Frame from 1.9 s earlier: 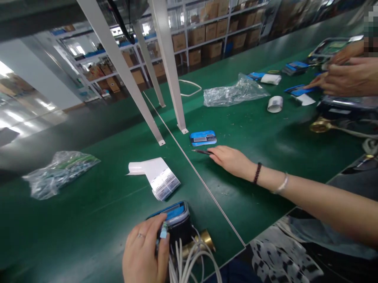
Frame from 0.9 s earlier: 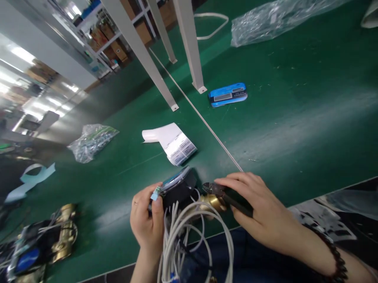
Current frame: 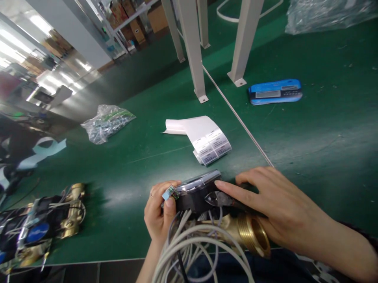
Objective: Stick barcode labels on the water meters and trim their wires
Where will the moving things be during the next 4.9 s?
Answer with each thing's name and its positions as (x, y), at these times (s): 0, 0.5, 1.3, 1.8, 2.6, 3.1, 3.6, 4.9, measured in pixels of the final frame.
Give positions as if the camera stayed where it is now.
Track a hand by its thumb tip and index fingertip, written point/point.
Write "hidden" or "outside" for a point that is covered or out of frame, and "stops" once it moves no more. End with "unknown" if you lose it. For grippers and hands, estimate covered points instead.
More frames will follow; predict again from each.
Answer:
black cutting pliers: (227, 201) (230, 198) (228, 201) (231, 199) (258, 192) (305, 230) outside (300, 146)
water meter with red-tagged cable: (200, 204) (200, 205) (202, 206) (204, 205) (204, 205) (215, 213) stops
right hand: (243, 199)/(213, 187) (248, 192)/(217, 191) (249, 193)/(212, 192) (253, 194)/(214, 192) (261, 195)/(229, 175) outside outside/(317, 264) (214, 134)/(210, 135)

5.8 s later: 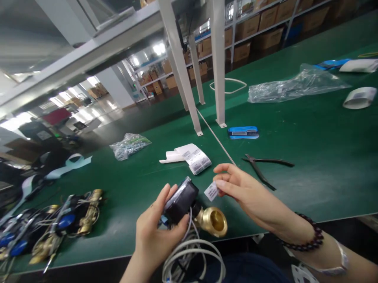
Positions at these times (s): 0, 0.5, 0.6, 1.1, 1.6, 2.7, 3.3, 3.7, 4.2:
black cutting pliers: (263, 167) (263, 167) (263, 167) (263, 167) (263, 167) (254, 165) (260, 165) (275, 164) (310, 166)
water meter with red-tagged cable: (186, 206) (182, 211) (181, 211) (181, 211) (183, 212) (215, 198) (211, 196) (207, 197) (207, 197)
small barcode label: (211, 191) (182, 203) (182, 203) (183, 203) (183, 203) hidden hidden hidden hidden
left hand: (178, 210)/(167, 182) (176, 215)/(160, 190) (176, 215)/(161, 189) (177, 215)/(167, 190) (178, 216)/(167, 191) (221, 185)/(222, 166) (208, 201)/(213, 202) (242, 252)/(238, 247) (225, 264)/(218, 245)
right hand: (212, 181)/(213, 173) (186, 193)/(188, 184) (187, 193)/(187, 184) (191, 193)/(188, 188) (186, 193)/(190, 184) (247, 177)/(252, 154) (262, 171)/(258, 162) (273, 168)/(269, 159) (293, 169)/(295, 163)

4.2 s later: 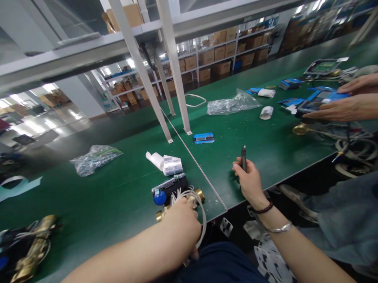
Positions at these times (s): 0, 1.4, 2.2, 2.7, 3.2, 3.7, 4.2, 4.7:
black cutting pliers: (243, 160) (252, 217) (235, 210) (225, 216) (216, 229) (226, 238) (241, 256) (243, 260)
left hand: (190, 253)/(184, 237) (222, 241)/(230, 210) (202, 227)/(212, 227) (192, 218)/(198, 226) (186, 217)/(198, 227) (194, 221)/(202, 234) (213, 235)/(218, 248) (220, 239)/(226, 249)
right hand: (234, 163)/(236, 159) (289, 251)/(256, 241) (205, 219)/(205, 213) (212, 220)/(203, 202) (207, 235)/(193, 211) (213, 253)/(202, 224) (234, 268)/(217, 240) (238, 271)/(226, 267)

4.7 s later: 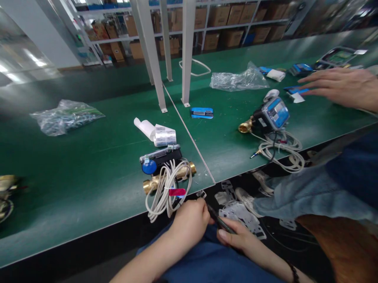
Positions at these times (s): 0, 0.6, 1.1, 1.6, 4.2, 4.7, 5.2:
black cutting pliers: (220, 222) (216, 149) hidden hidden (205, 126) stops
water meter with red-tagged cable: (164, 165) (164, 165) (161, 171) (87, 168) hidden hidden (1, 198)
water meter with blue-tagged cable: (270, 118) (270, 118) hidden hidden (259, 113) (239, 134) (156, 167)
left hand: (203, 206)/(206, 214) (175, 232)/(181, 218) unknown
right hand: (217, 232)/(204, 227) (208, 153)/(208, 137) (165, 165)/(157, 162) unknown

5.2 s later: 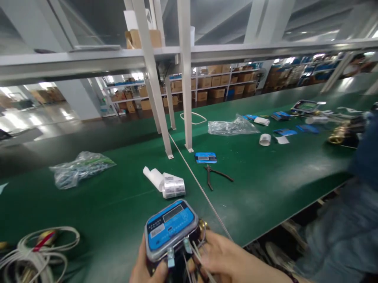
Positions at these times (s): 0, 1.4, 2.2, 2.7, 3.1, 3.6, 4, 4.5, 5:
water meter with blue-tagged cable: (173, 233) (169, 219) (176, 235) (158, 258) (155, 253) (156, 252) (157, 251) (158, 251) (165, 249)
small barcode label: hidden hidden (189, 174) (174, 226) (164, 241) (166, 234) (164, 242) (167, 242) (174, 239)
right hand: (196, 264)/(184, 247) (170, 176)/(168, 175) (194, 174)/(194, 173) (176, 220)/(174, 202) (167, 230)/(166, 211) (172, 221)/(171, 205) (168, 233)/(167, 213) (173, 231)/(169, 214) (180, 225)/(181, 209)

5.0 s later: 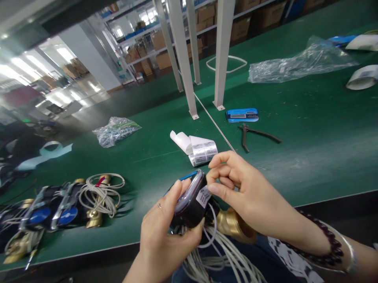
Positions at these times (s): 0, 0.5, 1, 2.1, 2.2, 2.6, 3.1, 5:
black cutting pliers: (254, 134) (254, 134) (254, 134) (254, 137) (256, 139) (256, 186) (247, 191) (249, 190)
water meter with blue-tagged cable: (194, 204) (191, 204) (192, 203) (225, 186) (220, 180) (212, 182) (209, 181) (203, 186)
left hand: (193, 212)/(179, 179) (188, 210)/(171, 178) (189, 211)/(176, 178) (221, 179)/(222, 150) (215, 183)/(214, 155) (201, 185)/(199, 171) (203, 186)/(201, 175) (183, 211)/(174, 192)
right hand: (211, 184)/(212, 169) (205, 181)/(206, 165) (203, 185)/(203, 169) (257, 147)/(254, 131) (267, 150)/(257, 135) (264, 198)/(245, 177) (258, 204)/(237, 178) (260, 201)/(237, 178)

